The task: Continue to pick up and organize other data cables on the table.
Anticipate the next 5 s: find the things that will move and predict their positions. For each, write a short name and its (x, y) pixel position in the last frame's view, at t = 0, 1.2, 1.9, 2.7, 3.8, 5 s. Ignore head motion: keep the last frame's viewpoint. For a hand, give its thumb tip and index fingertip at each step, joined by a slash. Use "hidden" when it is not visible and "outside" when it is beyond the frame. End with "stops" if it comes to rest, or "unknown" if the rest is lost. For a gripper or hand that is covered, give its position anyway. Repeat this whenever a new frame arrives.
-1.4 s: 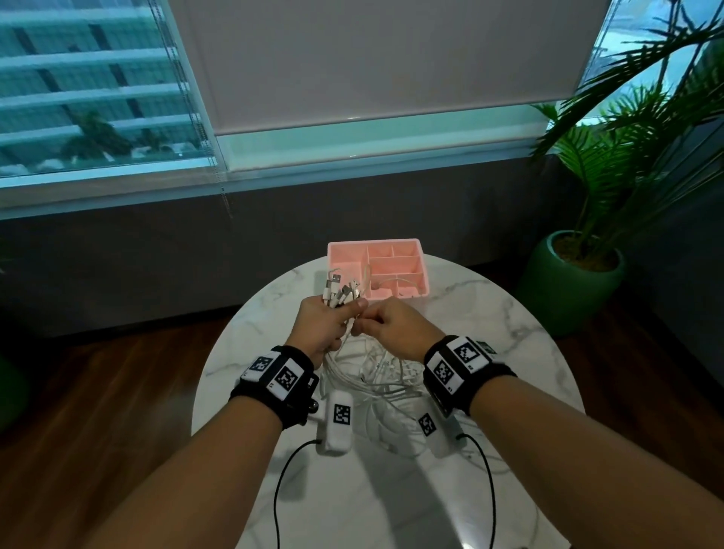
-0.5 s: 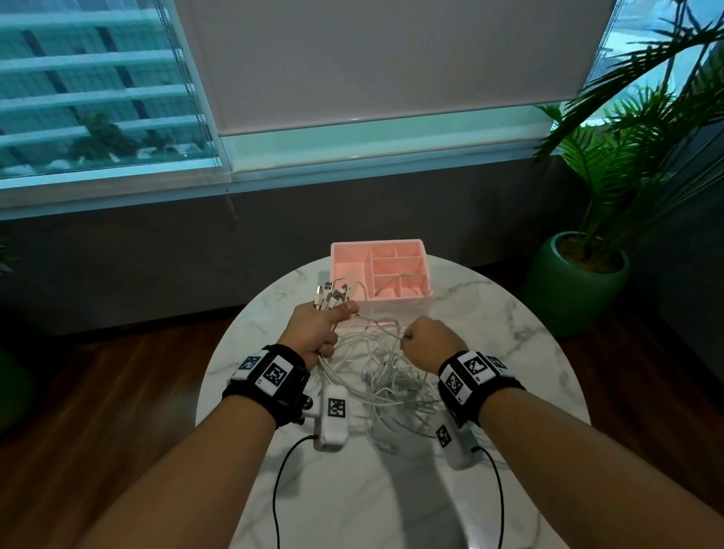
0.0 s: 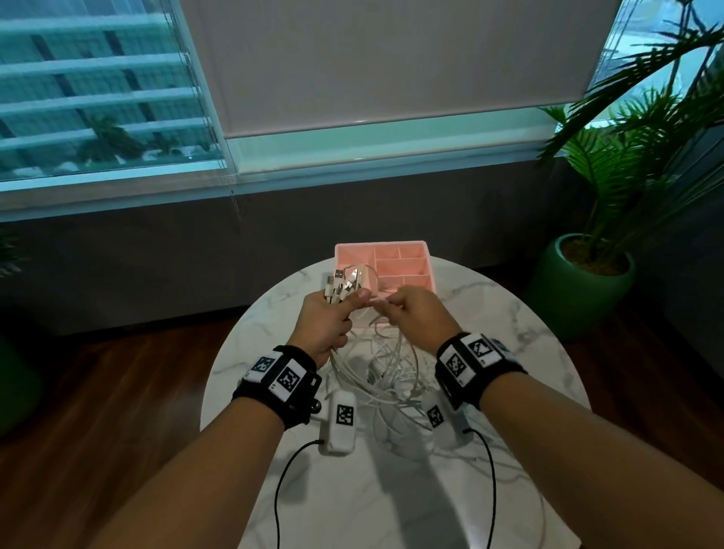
bundle of white data cables: (339, 349) (349, 357) (360, 360) (349, 352) (343, 364) (341, 356)
white data cable: (371, 297) (426, 213) (416, 235) (374, 262) (520, 214) hidden
left hand: (364, 286)/(363, 298) (364, 294)/(370, 304) (376, 293)/(386, 304) (356, 277)/(361, 286) (355, 294)/(359, 300) (319, 277)/(336, 299)
right hand: (376, 300)/(381, 318) (459, 81)/(441, 100) (443, 175)/(430, 184) (382, 308)/(375, 305) (602, 105)/(596, 120) (337, 381)/(347, 383)

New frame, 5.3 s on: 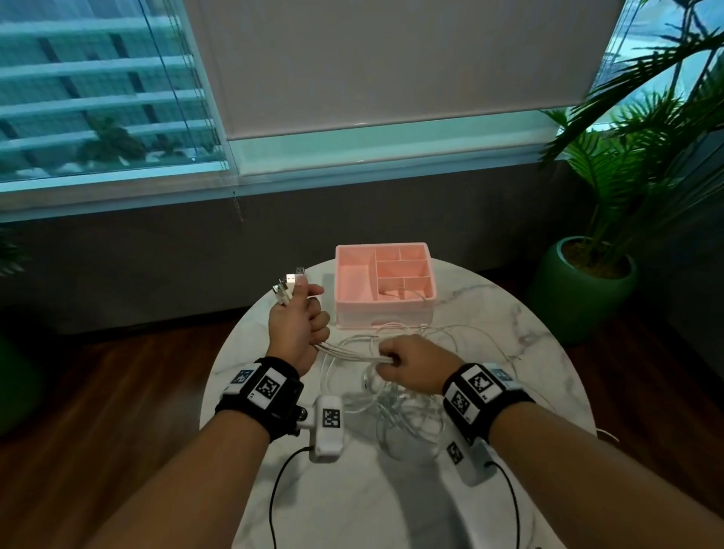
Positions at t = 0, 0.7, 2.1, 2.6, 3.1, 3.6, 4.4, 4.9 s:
bundle of white data cables: (345, 354) (354, 334) (353, 291) (416, 320) (430, 255) (356, 317) (359, 297) (346, 258)
left hand: (300, 277)/(319, 293) (276, 229)/(293, 253) (239, 230)/(261, 252) (281, 234)/(295, 259) (288, 240)/(302, 265) (202, 253)/(223, 273) (374, 258)/(363, 278) (339, 228)/(332, 242)
right hand: (378, 367)/(396, 371) (447, 391)/(446, 383) (470, 254)/(474, 269) (550, 356)/(560, 364) (574, 149)/(581, 181) (511, 337)/(530, 338) (375, 271)/(372, 281) (389, 325)/(385, 326)

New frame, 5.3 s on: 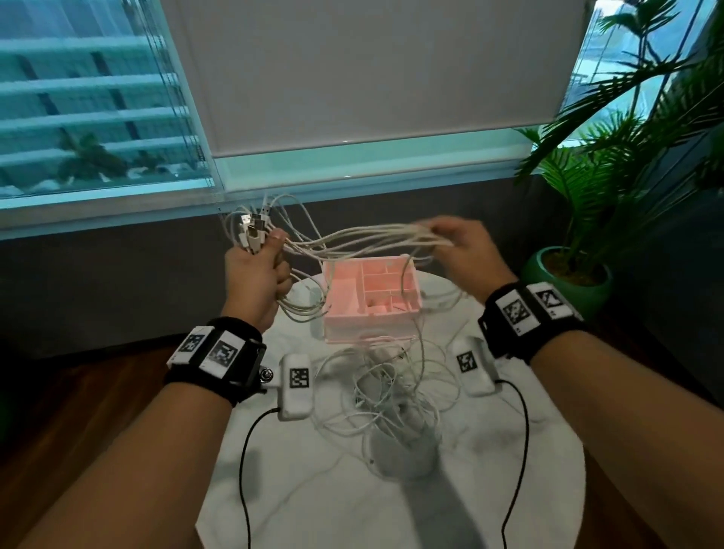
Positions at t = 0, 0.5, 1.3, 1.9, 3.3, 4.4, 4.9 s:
bundle of white data cables: (322, 247) (314, 256) (302, 262) (309, 270) (361, 293) (388, 366) (360, 334)
left hand: (282, 233)/(273, 247) (273, 228)/(264, 243) (249, 222)/(245, 233) (281, 226)/(275, 240) (323, 280)/(315, 291) (334, 252)/(348, 276) (330, 239)/(343, 267)
right hand: (420, 242)/(407, 239) (420, 293)/(414, 282) (453, 335)/(466, 337) (443, 401)/(447, 385) (438, 214)/(456, 239) (620, 458)/(645, 452) (370, 378)/(373, 324)

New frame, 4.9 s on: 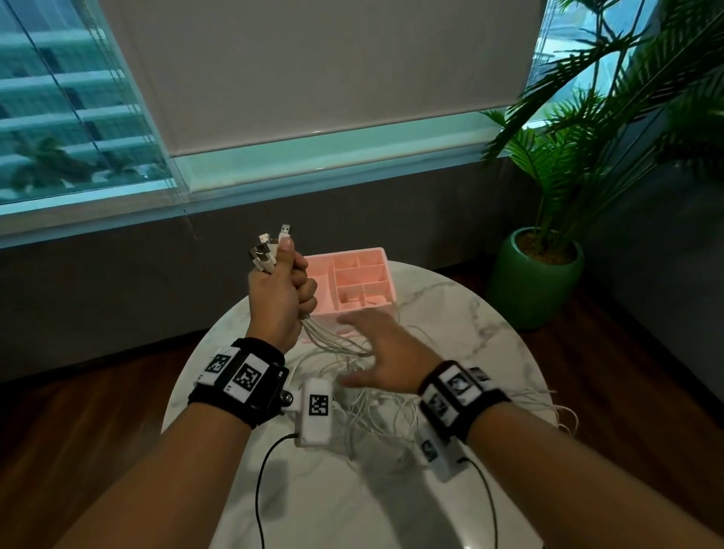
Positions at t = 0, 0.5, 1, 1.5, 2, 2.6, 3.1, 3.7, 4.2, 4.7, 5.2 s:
bundle of white data cables: (324, 335) (316, 336) (386, 357) (354, 425) (299, 433) (300, 425) (302, 422) (304, 435) (310, 423) (308, 406) (300, 395)
white data cable: hidden hidden hidden hidden (345, 361) (349, 322) (329, 301) (418, 301) (368, 238) (310, 337) (347, 384)
tangled pile of white cables: (379, 413) (379, 413) (379, 413) (379, 413) (379, 413) (323, 366) (314, 357) (342, 378) (347, 368) (337, 371) (337, 371)
left hand: (285, 239)/(300, 267) (189, 258)/(208, 280) (280, 299)/(281, 325) (251, 356)/(244, 373) (259, 352)/(251, 377) (266, 339)/(260, 361) (272, 334)/(278, 349) (273, 349)/(279, 369) (267, 335)/(275, 355) (279, 321)/(301, 331) (246, 315)/(266, 329)
right hand: (339, 379)/(340, 322) (439, 358)/(459, 369) (524, 326)/(554, 338) (481, 432)/(504, 433) (350, 366)/(347, 367) (349, 325)/(338, 306) (336, 303)/(337, 295) (444, 316)/(437, 310) (376, 176)/(368, 188) (313, 336)/(311, 350) (361, 393)/(368, 404)

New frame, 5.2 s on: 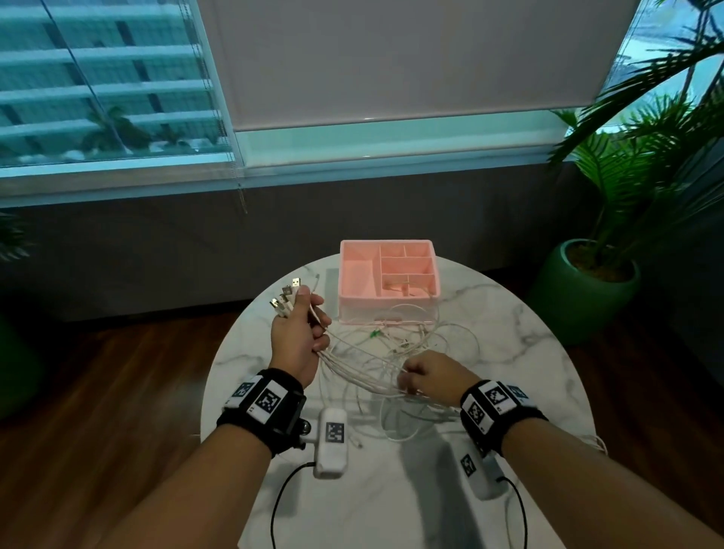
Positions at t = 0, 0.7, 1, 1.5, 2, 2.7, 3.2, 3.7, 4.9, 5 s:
bundle of white data cables: (345, 371) (352, 382) (355, 376) (355, 385) (355, 390) (349, 361) (353, 359) (348, 366) (347, 407) (346, 397)
white data cable: (390, 368) (410, 319) (372, 276) (369, 252) (383, 244) (382, 315) (364, 315) (386, 318) (441, 218) (442, 206)
left hand: (303, 288)/(321, 303) (328, 286)/(321, 316) (345, 284)/(342, 312) (364, 318)/(373, 318) (381, 313)/(378, 319) (351, 294)/(349, 295) (344, 282)/(340, 277) (336, 284)/(340, 286) (351, 335)/(347, 331) (342, 317)/(340, 318)
right hand: (400, 379)/(407, 391) (429, 298)/(426, 306) (381, 272)/(393, 286) (372, 240)/(376, 258) (390, 252)/(384, 243) (421, 342)/(418, 348) (416, 336)/(411, 311) (391, 309)/(386, 306) (466, 157)/(459, 164) (448, 205)/(443, 211)

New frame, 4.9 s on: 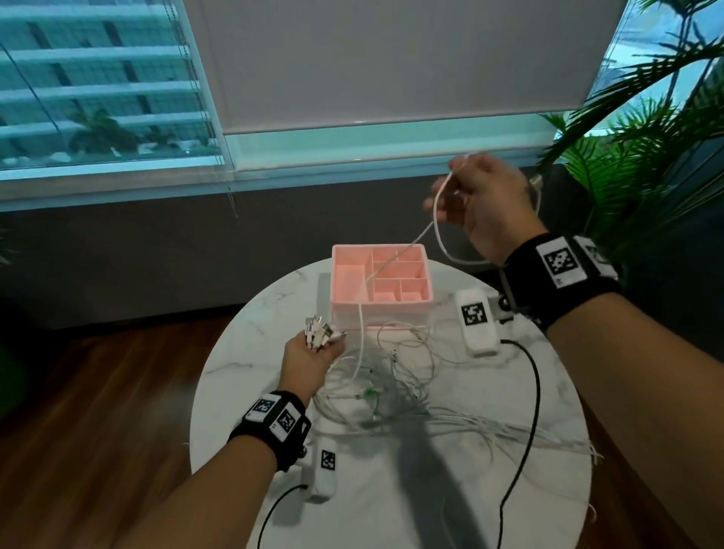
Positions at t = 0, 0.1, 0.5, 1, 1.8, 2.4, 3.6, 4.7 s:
bundle of white data cables: (339, 417) (338, 406) (343, 380) (350, 363) (371, 355) (354, 364) (375, 373) (379, 306)
white data cable: (432, 224) (433, 212) (467, 337) (459, 348) (445, 324) (436, 308) (523, 340) hidden
left hand: (343, 343)/(339, 338) (334, 324)/(331, 326) (300, 290)/(295, 314) (293, 269)/(294, 294) (331, 254)/(335, 283) (294, 264)/(295, 295) (313, 279)/(313, 307) (280, 196)/(291, 235)
right hand: (457, 163)/(449, 171) (439, 211)/(435, 217) (489, 358)/(494, 359) (548, 389)/(535, 396) (388, 336)/(370, 309) (501, 285)/(497, 286) (653, 341)/(656, 351) (464, 373)/(474, 383)

